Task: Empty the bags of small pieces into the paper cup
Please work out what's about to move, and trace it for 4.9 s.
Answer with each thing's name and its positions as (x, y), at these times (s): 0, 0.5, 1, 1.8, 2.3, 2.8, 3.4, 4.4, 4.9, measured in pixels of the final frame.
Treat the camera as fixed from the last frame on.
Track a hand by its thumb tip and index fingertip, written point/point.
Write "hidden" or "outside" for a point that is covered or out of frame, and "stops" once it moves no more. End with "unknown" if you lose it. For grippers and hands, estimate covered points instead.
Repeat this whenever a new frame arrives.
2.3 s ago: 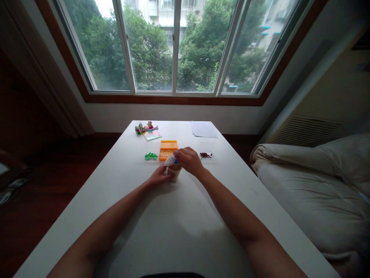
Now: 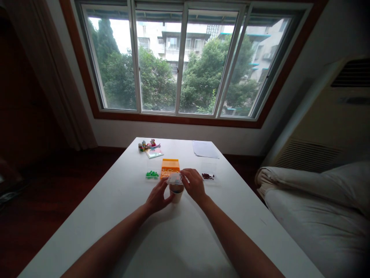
small clear plastic box: (175, 179) (174, 183) (172, 187) (173, 186) (189, 172) stops
clear hinged plastic case: (208, 174) (208, 174) (208, 174) (208, 174) (208, 174) (208, 174) (206, 175) (191, 171) (175, 188)
left hand: (173, 195)/(174, 179) (173, 195)/(177, 182) (173, 191)/(179, 188) (173, 191)/(177, 183) (174, 193)/(177, 184) (173, 195)/(177, 185) (177, 196)/(173, 177) (181, 201)/(179, 186) (179, 196)/(179, 185)
right hand: (183, 176)/(180, 173) (180, 181)/(176, 176) (179, 186)/(173, 183) (178, 187)/(174, 184) (195, 170)/(194, 168) (198, 176)/(196, 173) (213, 178)/(216, 176) (197, 165)/(195, 166) (181, 178)/(178, 176)

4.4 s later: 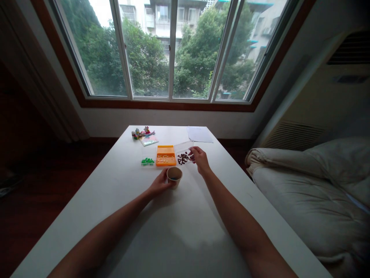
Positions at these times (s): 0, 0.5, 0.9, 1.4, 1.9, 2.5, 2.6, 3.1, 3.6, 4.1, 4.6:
clear hinged plastic case: (184, 154) (168, 171) (165, 173) (176, 159) (200, 157) stops
orange hinged plastic case: (166, 155) (166, 155) (166, 155) (166, 155) (166, 155) (165, 158) (164, 158) (166, 156) (171, 152) (180, 154) (184, 150)
left hand: (176, 183)/(174, 170) (175, 179)/(174, 169) (174, 179)/(172, 169) (173, 180)/(172, 167) (158, 173)/(160, 162) (158, 172)/(158, 168) (158, 173)/(158, 171) (160, 168)/(159, 168) (163, 168)/(163, 168) (167, 172)/(169, 170) (174, 181)/(170, 163)
right hand: (191, 149)/(189, 150) (175, 162)/(172, 160) (174, 167)/(171, 163) (187, 154)/(184, 151) (207, 157)/(208, 156) (200, 158)/(197, 156) (196, 159)/(193, 157) (185, 161)/(183, 161) (185, 153)/(182, 152) (190, 148)/(186, 151) (193, 146)/(191, 152)

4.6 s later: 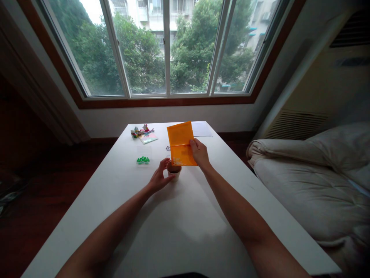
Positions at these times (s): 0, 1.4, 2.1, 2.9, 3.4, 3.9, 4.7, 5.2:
orange hinged plastic case: (182, 144) (165, 157) (184, 145) (172, 155) (169, 158) (170, 157) (168, 159) (163, 158)
clear hinged plastic case: (143, 158) (143, 158) (143, 158) (143, 158) (143, 158) (142, 158) (149, 154) (165, 153)
left hand: (175, 176)/(170, 159) (175, 175)/(174, 167) (172, 175)/(171, 169) (162, 165)/(164, 162) (163, 165)/(166, 166) (152, 162)/(154, 161) (149, 162)/(147, 160) (164, 162)/(162, 160)
right hand: (191, 140)/(190, 147) (175, 157)/(175, 158) (195, 143)/(193, 146) (183, 156)/(181, 151) (180, 159)/(179, 154) (179, 160)/(179, 153) (181, 160)/(178, 158) (180, 152)/(181, 144)

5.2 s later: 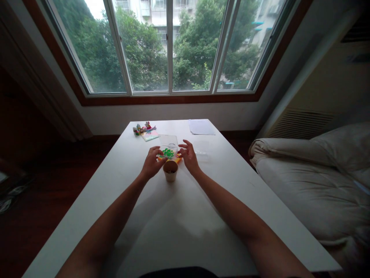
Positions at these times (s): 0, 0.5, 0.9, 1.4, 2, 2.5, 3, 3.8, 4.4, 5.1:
brown paper cup: (170, 171) (170, 171) (172, 173) (171, 169) (170, 173) (172, 169) (178, 167) stops
clear hinged plastic case: (168, 149) (178, 150) (174, 162) (170, 160) (162, 163) (170, 155) (178, 146) stops
left hand: (166, 159)/(164, 157) (173, 166)/(167, 151) (176, 173)/(173, 159) (175, 170)/(170, 157) (174, 169)/(172, 162) (175, 170)/(171, 159) (174, 169)/(174, 166) (162, 161)/(160, 154) (165, 166)/(165, 159) (162, 162)/(163, 157)
right hand: (182, 149)/(183, 141) (184, 144)/(182, 144) (176, 153)/(175, 154) (172, 157)/(170, 153) (168, 166)/(164, 164) (177, 151)/(173, 148) (187, 142)/(185, 144) (186, 153)/(188, 149) (177, 161)/(176, 153) (189, 155)/(190, 149)

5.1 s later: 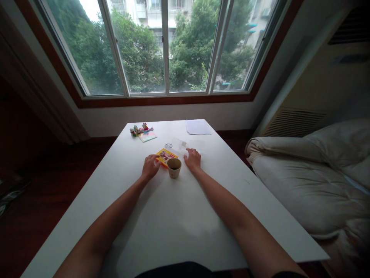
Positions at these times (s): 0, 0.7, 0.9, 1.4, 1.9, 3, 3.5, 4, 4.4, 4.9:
clear hinged plastic case: (197, 150) (197, 150) (197, 150) (194, 143) (196, 141) (185, 144) hidden hidden hidden hidden
clear hinged plastic case: (173, 148) (173, 148) (173, 145) (168, 144) (163, 145) (168, 153) stops
left hand: (160, 162)/(161, 157) (171, 160)/(173, 150) (172, 158)/(175, 148) (170, 155)/(172, 152) (165, 156)/(167, 156) (163, 157)/(164, 153) (163, 160)/(166, 155) (163, 157)/(165, 156) (163, 157)/(165, 155) (165, 161)/(166, 152)
right hand: (186, 155)/(187, 149) (188, 149)/(190, 146) (187, 147)/(190, 145) (186, 147)/(186, 147) (187, 146)/(187, 146) (179, 148)/(181, 153) (179, 150)/(177, 150) stops

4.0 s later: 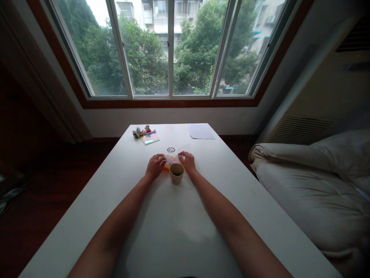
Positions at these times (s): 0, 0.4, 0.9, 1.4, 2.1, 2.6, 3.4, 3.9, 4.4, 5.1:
clear hinged plastic case: hidden hidden hidden hidden hidden hidden (185, 155) (185, 155) (184, 155) (178, 154)
orange hinged plastic case: (169, 163) (169, 163) (169, 162) (167, 162) (165, 163) (164, 163) (149, 161) stops
clear hinged plastic case: (171, 159) (171, 159) (170, 159) (168, 160) (166, 160) (164, 160) (151, 157) stops
left hand: (164, 161)/(167, 160) (164, 162)/(167, 160) (167, 166)/(167, 156) (170, 168)/(168, 157) (170, 168)/(171, 159) (170, 168)/(170, 156) (153, 163)/(154, 153) (154, 160)/(151, 153) (151, 159)/(150, 154) (147, 159)/(151, 154)
right hand: (180, 156)/(179, 156) (180, 156)/(178, 156) (180, 155)/(179, 154) (179, 157)/(178, 158) (177, 158)/(175, 158) (172, 160)/(170, 156) (194, 149)/(197, 144) (180, 156)/(180, 155) (181, 159)/(179, 159) (181, 162)/(177, 160)

